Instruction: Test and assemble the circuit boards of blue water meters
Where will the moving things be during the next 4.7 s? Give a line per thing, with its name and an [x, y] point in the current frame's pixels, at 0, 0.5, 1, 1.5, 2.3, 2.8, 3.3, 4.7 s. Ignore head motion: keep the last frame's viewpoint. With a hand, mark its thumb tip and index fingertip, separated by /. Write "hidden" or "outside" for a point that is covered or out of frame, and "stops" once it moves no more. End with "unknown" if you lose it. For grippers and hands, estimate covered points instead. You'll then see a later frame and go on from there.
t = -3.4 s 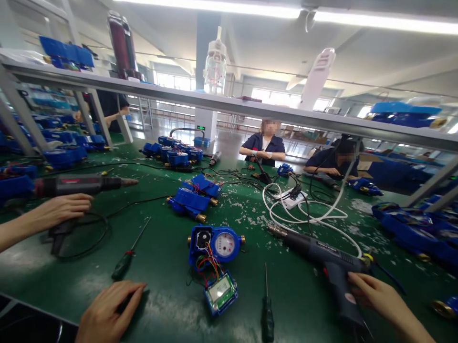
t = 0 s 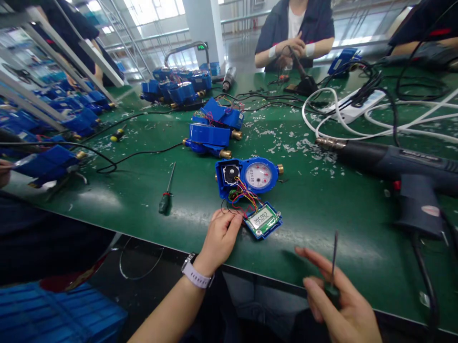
dark green-handled screwdriver: [333, 278] [290, 225] [292, 226] [292, 224] [292, 227] [289, 230] [288, 231] [272, 245]
LCD circuit board in blue holder: [263, 221] [264, 227] [266, 230] [264, 231] [263, 232] [261, 233] [260, 232] [246, 232]
left hand: [240, 214]/[246, 221] [240, 217]/[244, 232] [241, 219]/[245, 234] [239, 218]/[243, 235] [239, 217]/[244, 223] [239, 217]/[241, 225] [240, 221]/[240, 225] [245, 251]/[234, 219]
right hand: [304, 272]/[301, 250] [272, 236]/[271, 216] [274, 235]/[272, 216] [271, 234]/[271, 214] [271, 236]/[270, 215] [269, 239]/[267, 217] [269, 239]/[268, 217] [268, 253]/[266, 224]

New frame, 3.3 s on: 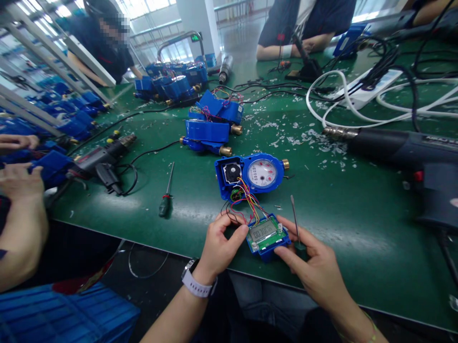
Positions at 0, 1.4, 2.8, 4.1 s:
dark green-handled screwdriver: [297, 232] [279, 248] [272, 255] [246, 214]
LCD circuit board in blue holder: [267, 235] [251, 235] [234, 233] [225, 228]
left hand: [245, 224]/[245, 227] [251, 255]/[237, 221] [242, 249]/[223, 204] [232, 244]/[222, 211]
right hand: [277, 243]/[274, 218] [277, 259]/[273, 227] [287, 269]/[259, 252] [269, 224]/[246, 224]

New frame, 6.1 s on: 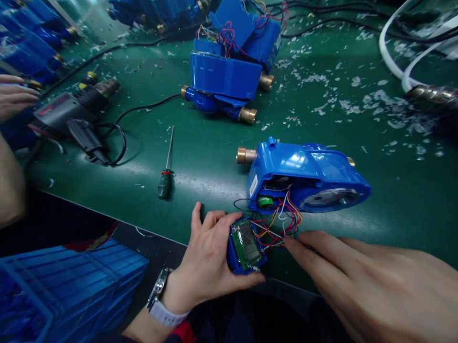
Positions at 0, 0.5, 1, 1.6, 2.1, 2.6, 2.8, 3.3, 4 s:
dark green-handled screwdriver: hidden [286, 240] [281, 229] [278, 236] [280, 232] [288, 228] [286, 232] [279, 233] [319, 240]
LCD circuit board in blue holder: [246, 247] [245, 245] [245, 243] [244, 243] [245, 243] [241, 246] [239, 251] [241, 254] [243, 260]
blue water meter body: [304, 178] [304, 176] [304, 172] [304, 171] [305, 173] [303, 177] [302, 181] [303, 182] [296, 184]
left hand: [259, 271]/[243, 216] [253, 268]/[244, 220] [254, 265]/[245, 220] [254, 266]/[246, 221] [253, 264]/[247, 222] [249, 267]/[245, 224] [246, 277]/[245, 225] [250, 285]/[249, 230] [250, 291]/[249, 232]

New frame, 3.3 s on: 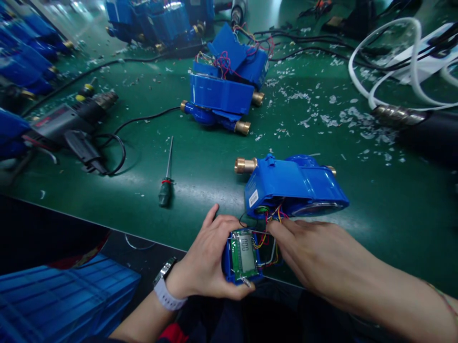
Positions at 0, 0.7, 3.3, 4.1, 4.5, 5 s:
dark green-handled screwdriver: [276, 234] [310, 237] [302, 247] [301, 239] [298, 237] [298, 242]
blue water meter body: [293, 187] [291, 187] [293, 197] [293, 201] [293, 192] [293, 194]
left hand: [251, 284]/[248, 232] [251, 291]/[249, 234] [250, 288]/[256, 233] [252, 288]/[261, 227] [252, 290]/[258, 234] [252, 290]/[259, 233]
right hand: [287, 241]/[273, 240] [255, 243]/[272, 252] [337, 248]/[303, 255] [332, 242]/[297, 246] [330, 248]/[299, 244] [333, 249]/[297, 247]

